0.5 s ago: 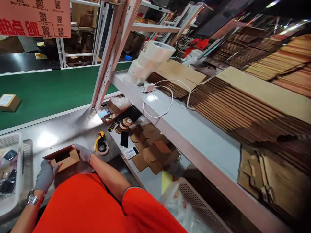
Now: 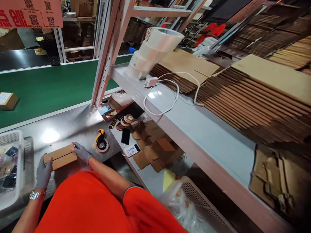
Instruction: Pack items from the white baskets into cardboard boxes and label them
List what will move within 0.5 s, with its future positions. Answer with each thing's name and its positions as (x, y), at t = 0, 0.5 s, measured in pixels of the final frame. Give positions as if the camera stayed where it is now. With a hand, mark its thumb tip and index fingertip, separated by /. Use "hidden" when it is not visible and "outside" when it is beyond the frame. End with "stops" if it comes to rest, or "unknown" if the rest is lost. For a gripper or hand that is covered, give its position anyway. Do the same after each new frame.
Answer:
right hand: (70, 149)/(69, 145) (97, 146)/(102, 136)

